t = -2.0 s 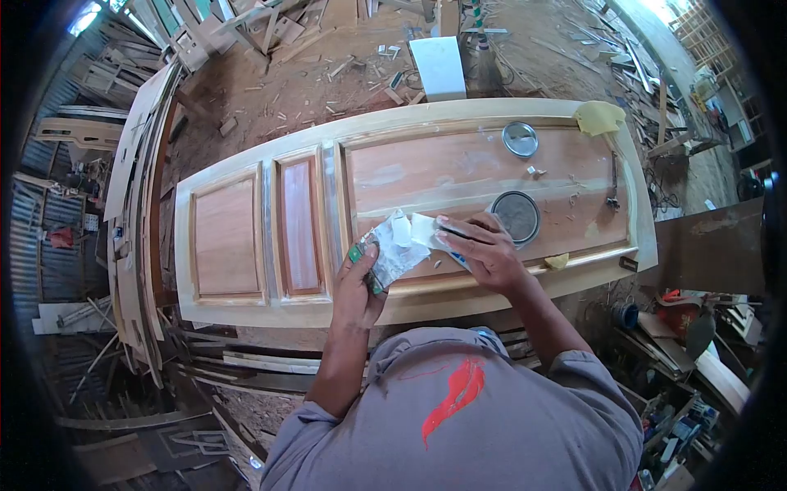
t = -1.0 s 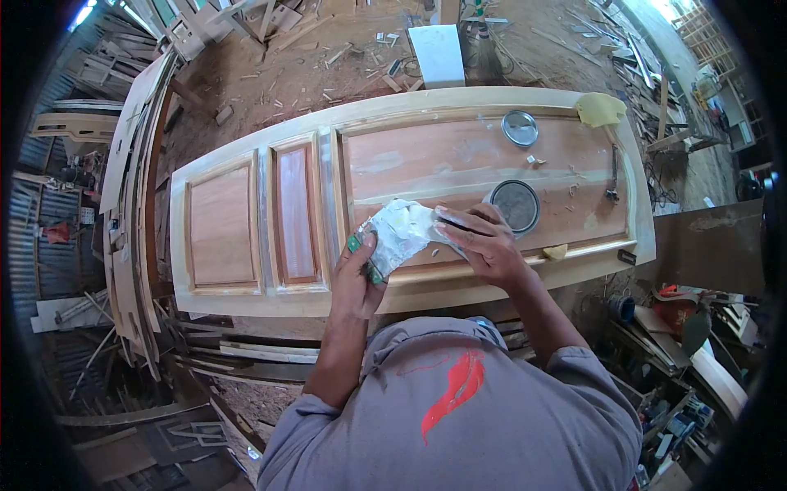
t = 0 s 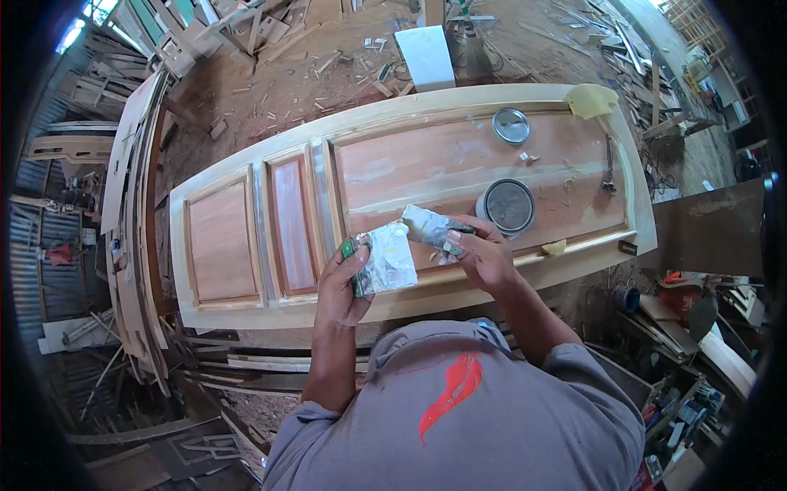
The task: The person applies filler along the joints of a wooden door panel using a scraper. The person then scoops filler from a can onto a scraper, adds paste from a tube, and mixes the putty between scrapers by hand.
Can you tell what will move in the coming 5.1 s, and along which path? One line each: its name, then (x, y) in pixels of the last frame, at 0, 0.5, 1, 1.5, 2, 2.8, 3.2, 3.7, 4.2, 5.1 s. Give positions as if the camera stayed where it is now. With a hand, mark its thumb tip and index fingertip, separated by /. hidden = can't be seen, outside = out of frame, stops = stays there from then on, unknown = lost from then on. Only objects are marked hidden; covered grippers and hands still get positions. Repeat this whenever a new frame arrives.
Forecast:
wide metal scraper with green grip: (381, 259) (383, 254) (359, 243) (370, 259) (374, 254) (374, 252) (376, 251) (370, 251) (336, 245) (351, 258)
narrow metal scraper with dark green handle: (435, 230) (424, 244) (445, 235) (425, 240) (423, 235) (425, 237) (420, 235) (429, 237) (464, 256) (426, 250)
left hand: (361, 248)/(370, 236) (362, 247)/(367, 233) (351, 256)/(344, 246) (369, 258)/(371, 238) (353, 248)/(361, 226) (376, 253)/(377, 233) (363, 246)/(366, 225) (352, 243)/(356, 227) (319, 246)/(320, 235) (339, 258)/(337, 247)
right hand: (453, 241)/(443, 225) (441, 260)/(420, 247) (454, 250)/(445, 232) (444, 251)/(429, 234) (457, 246)/(433, 236) (440, 244)/(426, 227) (448, 247)/(423, 235) (442, 250)/(428, 236) (462, 265)/(459, 258) (429, 256)/(424, 251)

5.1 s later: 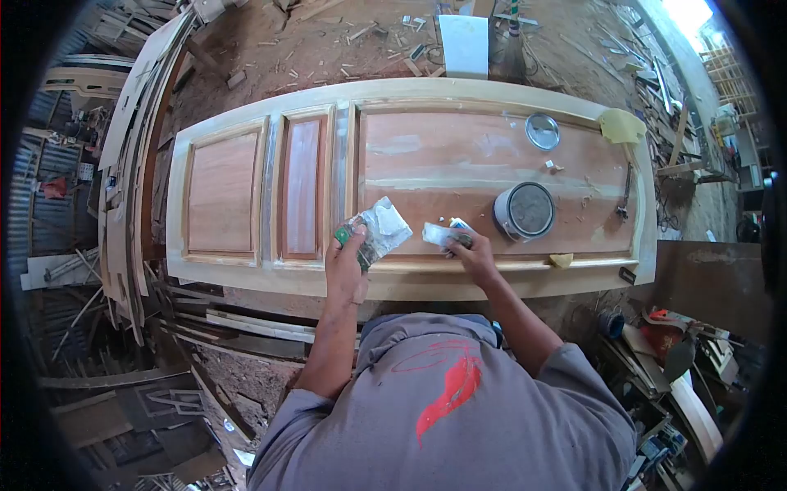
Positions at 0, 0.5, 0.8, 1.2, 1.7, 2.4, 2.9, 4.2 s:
wide metal scraper with green grip: (374, 231) (375, 236) (365, 254) (367, 279) (368, 269) (400, 282) (385, 254) (386, 265)
narrow metal scraper with dark green handle: (445, 237) (443, 236) (434, 259) (436, 276) (449, 261) (456, 263) (450, 251) (465, 251)
left hand: (361, 229)/(359, 216) (353, 228)/(359, 210) (364, 265)/(363, 248) (373, 276)/(370, 260) (344, 270)/(350, 241) (396, 274)/(408, 262) (365, 254)/(369, 228) (364, 264)/(367, 237)
right hand: (447, 243)/(443, 237) (463, 252)/(447, 237) (440, 271)/(434, 244) (446, 290)/(439, 259) (476, 278)/(452, 270) (462, 267)/(455, 244) (470, 271)/(446, 258) (491, 268)/(470, 257)

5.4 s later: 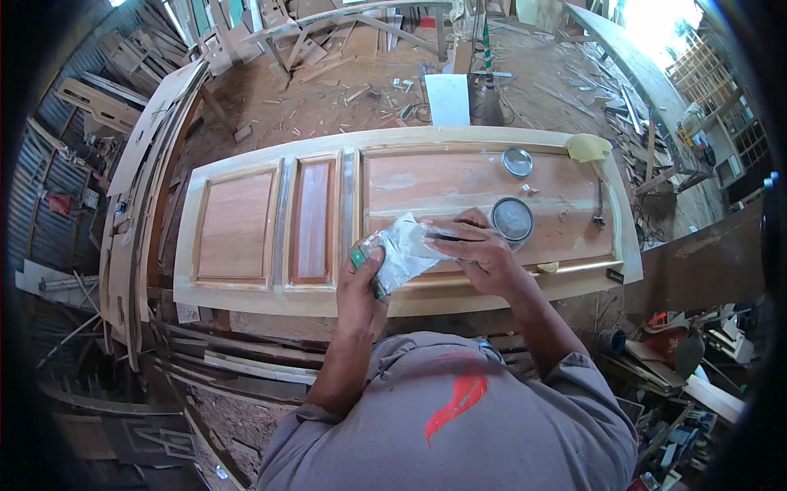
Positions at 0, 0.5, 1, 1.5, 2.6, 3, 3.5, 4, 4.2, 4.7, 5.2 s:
wide metal scraper with green grip: (396, 254) (375, 247) (368, 267) (350, 228) (362, 202) (356, 196) (359, 211) (365, 210) (367, 216) (361, 210) (377, 215)
narrow metal scraper with dark green handle: (437, 237) (432, 261) (399, 249) (411, 222) (399, 196) (425, 197) (419, 199) (409, 207) (406, 203) (417, 190) (420, 201)
left hand: (378, 250)/(383, 232) (367, 260)/(366, 245) (369, 267)/(369, 255) (330, 224)/(340, 211) (350, 200)/(355, 190) (343, 200)/(344, 189) (342, 205)/(351, 192) (365, 213)/(367, 203) (368, 213)/(371, 200) (343, 205)/(348, 194) (376, 215)/(380, 204)
right hand: (453, 252)/(428, 240) (444, 263)/(432, 255) (408, 261)/(399, 250) (432, 241)/(414, 221) (412, 212)/(393, 193) (429, 211)/(425, 194) (430, 198)/(419, 192) (413, 210)/(409, 201) (409, 202)/(402, 194) (439, 204)/(420, 189) (424, 200)/(417, 193)

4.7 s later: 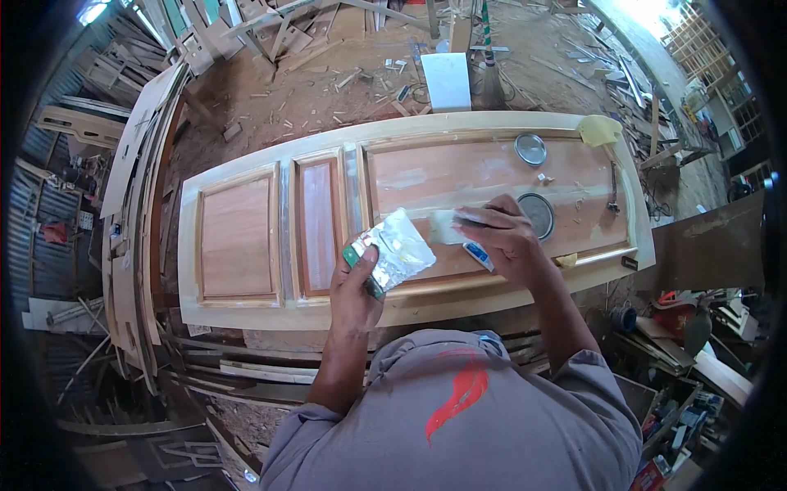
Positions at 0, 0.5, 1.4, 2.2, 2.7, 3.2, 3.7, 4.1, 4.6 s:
wide metal scraper with green grip: (390, 252) (409, 257) (397, 237) (391, 245) (415, 256) (402, 244) (409, 250) (407, 240) (388, 230)
narrow metal scraper with dark green handle: (454, 225) (460, 240) (456, 245) (462, 227) (459, 242) (456, 228) (459, 243) (456, 251) (487, 226)
left hand: (368, 249)/(371, 232) (408, 257)/(411, 243) (392, 252)/(384, 236) (373, 244)/(375, 226) (412, 254)/(418, 239) (386, 239)/(388, 222) (413, 253)/(414, 241) (401, 250)/(400, 235) (372, 242)/(368, 226)
right hand: (479, 239)/(459, 225) (465, 241)/(455, 228) (463, 254)/(453, 242) (487, 244)/(468, 227) (459, 247)/(448, 234) (485, 242)/(463, 231) (465, 250)/(457, 241) (461, 255)/(449, 232) (489, 239)/(484, 219)

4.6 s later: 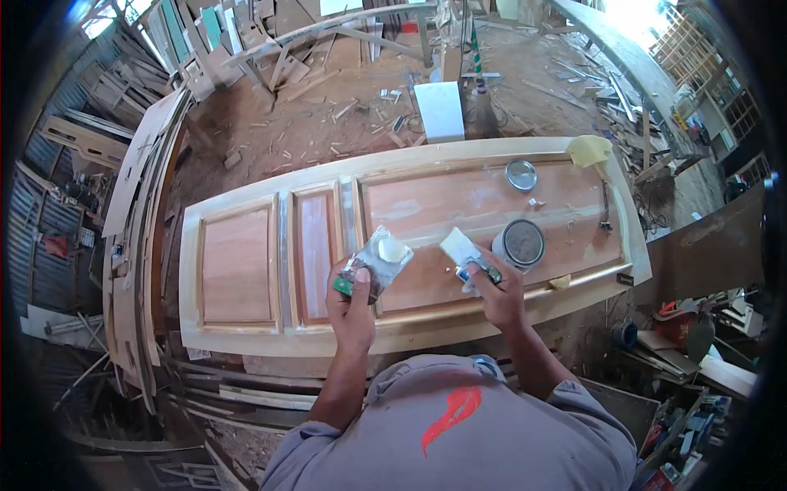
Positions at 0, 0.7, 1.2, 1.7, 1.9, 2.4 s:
wide metal scraper with green grip: (375, 261) (392, 280) (387, 289) (401, 327) (394, 329) (400, 349)
narrow metal scraper with dark green handle: (469, 255) (441, 280) (463, 267) (454, 315) (452, 343) (441, 345)
left hand: (360, 273)/(358, 258) (392, 286)/(389, 270) (366, 290)/(373, 270) (387, 317)/(403, 298) (374, 325)/(385, 307) (383, 346)/(389, 331)
right hand: (471, 268)/(466, 249) (447, 291)/(435, 271) (477, 283)/(468, 262) (464, 329)/(452, 310) (462, 357)/(446, 338) (453, 357)/(436, 349)

